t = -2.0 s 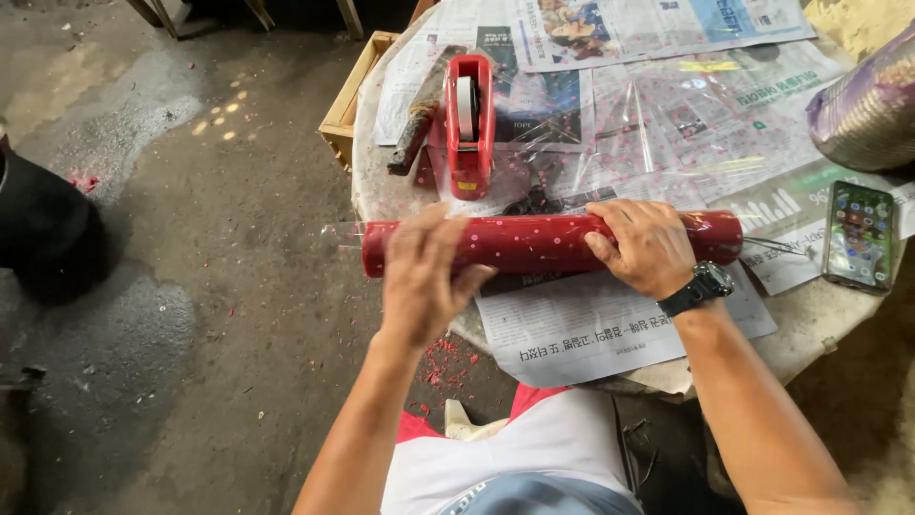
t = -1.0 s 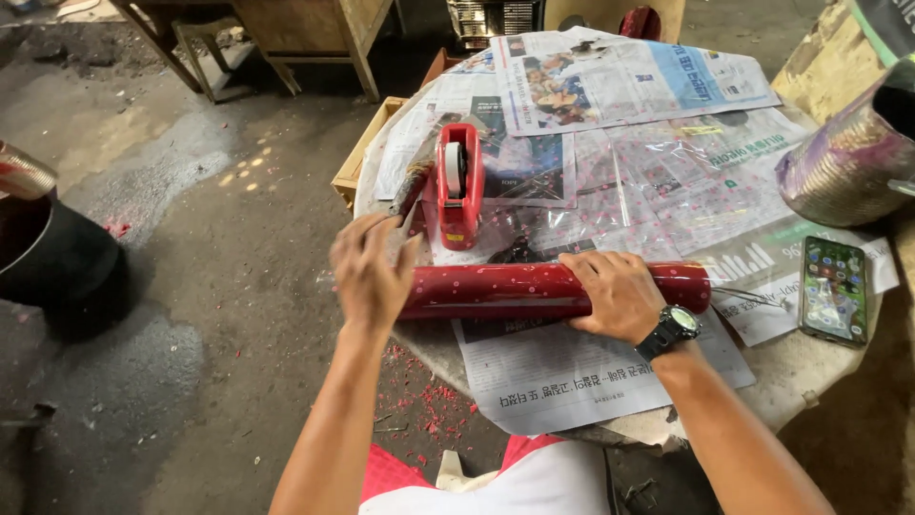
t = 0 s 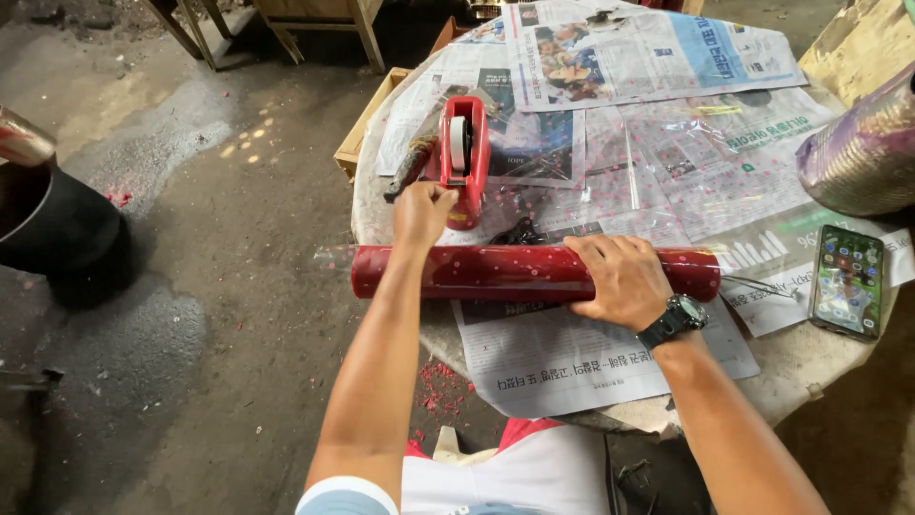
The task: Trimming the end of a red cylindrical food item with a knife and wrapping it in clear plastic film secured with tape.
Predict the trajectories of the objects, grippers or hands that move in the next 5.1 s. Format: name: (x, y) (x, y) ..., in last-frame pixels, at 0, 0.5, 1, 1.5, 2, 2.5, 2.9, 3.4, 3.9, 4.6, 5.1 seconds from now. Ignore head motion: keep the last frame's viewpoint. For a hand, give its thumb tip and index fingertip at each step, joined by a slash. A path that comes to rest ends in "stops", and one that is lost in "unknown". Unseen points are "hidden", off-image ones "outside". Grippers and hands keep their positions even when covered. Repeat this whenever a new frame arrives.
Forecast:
red cylinder: (535, 273) (535, 274) (533, 274) (531, 274) (532, 275) (530, 275) (529, 275) (530, 275) (526, 288) (526, 317) (527, 335)
clear dotted plastic film: (538, 253) (540, 254) (539, 255) (538, 254) (538, 255) (537, 255) (535, 255) (535, 256) (532, 269) (527, 302) (520, 324)
left hand: (455, 201)/(453, 204) (505, 283)/(516, 280) (529, 305)/(507, 266) (519, 295)/(515, 296) (522, 304)/(520, 289) (514, 327)/(516, 305) (520, 332)/(527, 316) (507, 303)/(516, 282) (490, 293)/(471, 256) (465, 350)/(459, 290) (460, 379)/(452, 296)
right hand: (577, 309)/(567, 240) (576, 309)/(568, 241) (571, 306)/(566, 242) (573, 307)/(567, 243) (574, 307)/(566, 243) (575, 309)/(566, 243) (573, 309)/(565, 244) (575, 310)/(565, 246) (557, 332)/(564, 259) (616, 355)/(619, 290) (613, 372)/(624, 302)

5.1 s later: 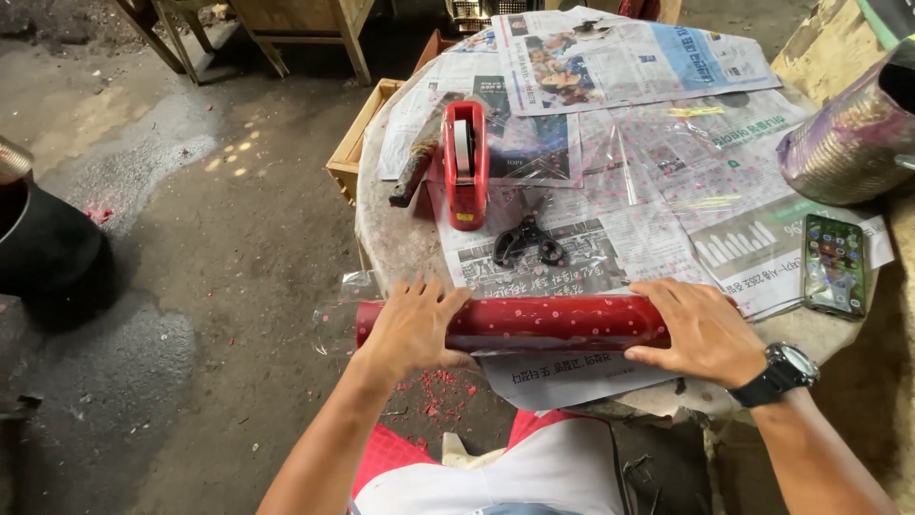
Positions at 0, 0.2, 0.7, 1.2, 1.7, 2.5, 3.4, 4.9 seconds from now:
red cylinder: (543, 323) (543, 335) (546, 351) (555, 373) (548, 385) (538, 309) (546, 339) (548, 346)
clear dotted plastic film: (536, 313) (536, 326) (539, 348) (542, 376) (536, 387) (526, 314) (533, 343) (534, 351)
left hand: (481, 370)/(468, 289) (472, 375)/(464, 301) (455, 396)/(457, 321) (441, 411)/(452, 340) (447, 424)/(448, 349) (440, 354)/(443, 289) (466, 342)/(443, 328) (476, 334)/(468, 319)
right hand: (628, 356)/(634, 287) (633, 374)/(635, 298) (641, 392)/(631, 314) (648, 418)/(642, 337) (650, 421)/(634, 346) (628, 341)/(616, 278) (603, 322)/(615, 323) (579, 389)/(555, 311)

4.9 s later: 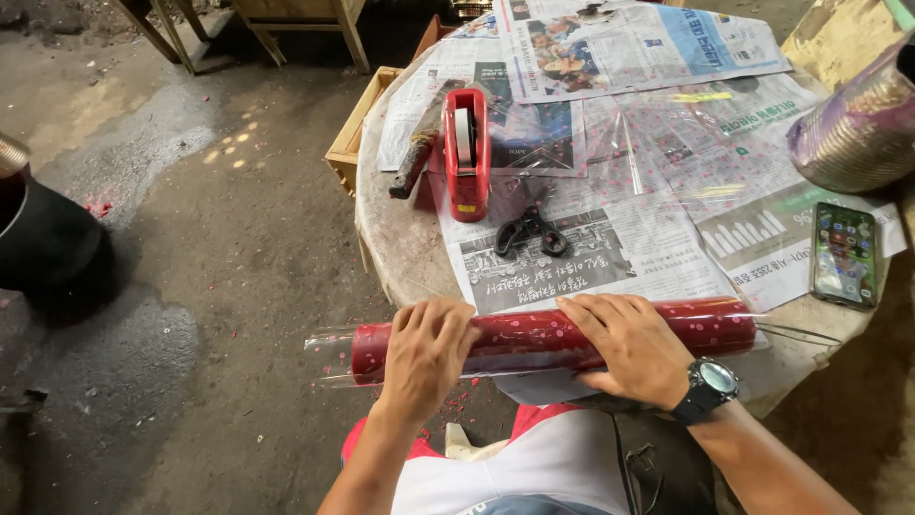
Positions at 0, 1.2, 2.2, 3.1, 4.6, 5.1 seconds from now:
red cylinder: (550, 339) (541, 296) stops
clear dotted plastic film: (536, 345) (527, 301) stops
left hand: (478, 327)/(470, 312) (477, 325)/(449, 278) (471, 143)/(471, 154) (496, 323)/(509, 307) (503, 296)/(497, 295) (494, 289)/(491, 291)
right hand: (581, 381)/(557, 304) (554, 310)/(555, 263) (560, 276)/(560, 266) stops

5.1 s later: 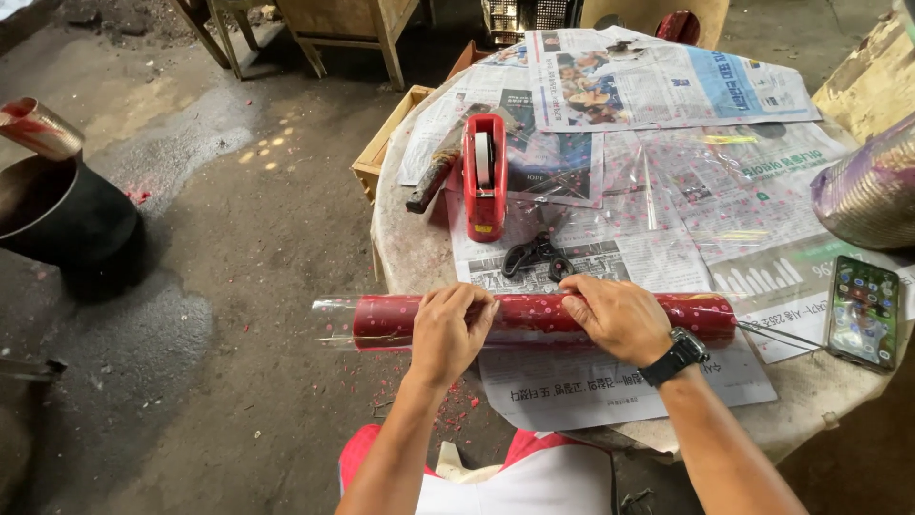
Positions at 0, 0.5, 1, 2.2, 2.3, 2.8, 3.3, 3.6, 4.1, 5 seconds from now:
left hand: (494, 306)/(491, 308) (491, 295)/(487, 303) (506, 357)/(498, 302) (496, 283)/(477, 253) (480, 222)/(467, 216) (485, 180)/(473, 190) (484, 225)/(488, 230) (474, 226)/(472, 232) (489, 222)/(490, 228) (574, 324)/(592, 325)
right hand: (565, 299)/(566, 291) (571, 298)/(572, 295) (568, 306)/(563, 301) (625, 327)/(632, 315) (625, 325)/(630, 313) (621, 318)/(624, 305) (626, 315)/(628, 305) (627, 315)/(630, 304) (631, 315)/(634, 309) (626, 318)/(626, 303)

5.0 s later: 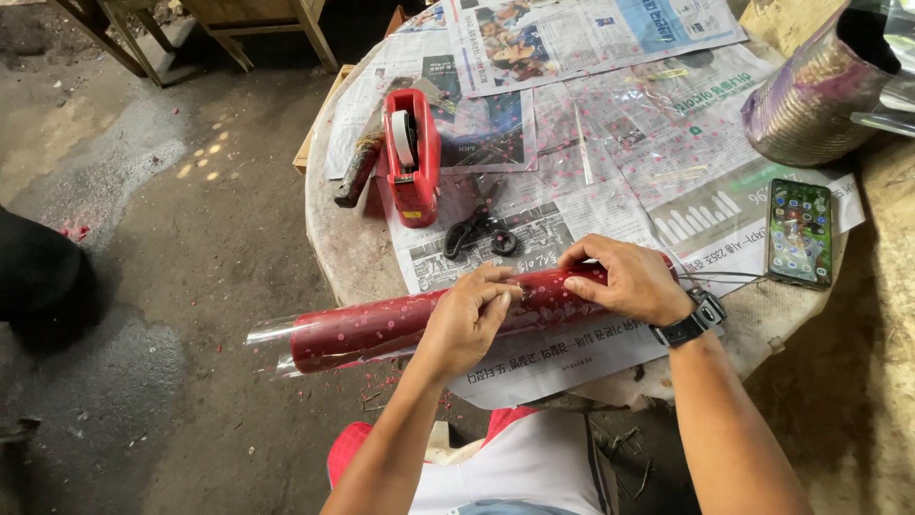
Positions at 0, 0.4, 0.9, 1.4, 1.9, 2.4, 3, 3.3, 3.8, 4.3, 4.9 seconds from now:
red cylinder: (483, 310) (480, 309) (479, 314) (479, 318) (478, 321) (482, 322) (481, 318) (488, 321) (483, 314) (483, 321) (438, 334)
clear dotted plastic film: (472, 316) (468, 315) (467, 321) (467, 325) (467, 326) (468, 328) (466, 323) (473, 328) (470, 320) (455, 337) (435, 338)
left hand: (506, 298)/(526, 295) (517, 303)/(512, 288) (512, 295)/(505, 293) (496, 283)/(492, 267) (510, 349)/(483, 284) (407, 340)/(380, 308) (397, 152)/(399, 177) (398, 152)/(404, 173) (388, 205)/(387, 208) (209, 359)/(232, 356) (240, 360)/(260, 359)
right hand: (561, 281)/(561, 265) (560, 287)/(560, 269) (560, 293)/(561, 273) (562, 303)/(560, 281) (564, 304)/(561, 280) (451, 361)/(442, 295) (438, 353)/(432, 293) (442, 359)/(435, 296) (442, 353)/(440, 284) (368, 361)/(355, 311) (353, 357)/(341, 351)

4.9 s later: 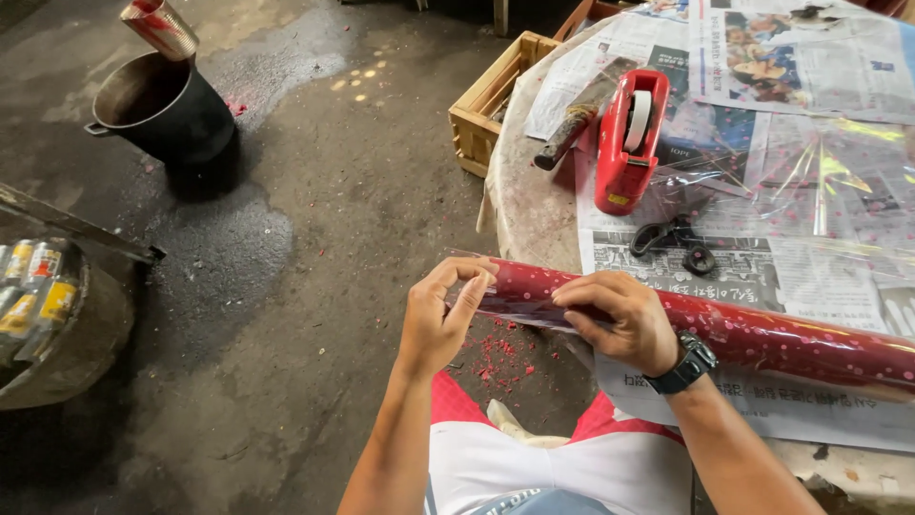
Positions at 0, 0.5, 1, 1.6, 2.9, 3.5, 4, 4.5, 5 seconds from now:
red cylinder: (693, 329) (685, 324) (688, 324) (699, 330) (693, 324) (675, 322) (683, 325) (692, 338) (678, 337)
clear dotted plastic film: (686, 332) (678, 327) (681, 327) (692, 333) (672, 325) (657, 323) (666, 327) (678, 342) (661, 339)
left hand: (483, 276)/(493, 283) (495, 271)/(506, 284) (508, 280)/(501, 271) (507, 271)/(499, 251) (594, 333)/(588, 271) (641, 141)/(639, 161) (635, 182)/(631, 198) (752, 289)/(737, 280) (887, 329)/(883, 345)
right hand: (561, 315)/(553, 305) (553, 317)/(545, 296) (552, 320)/(544, 297) (551, 324)/(543, 301) (885, 378)/(902, 340) (902, 374)/outside (903, 376)/outside outside outside

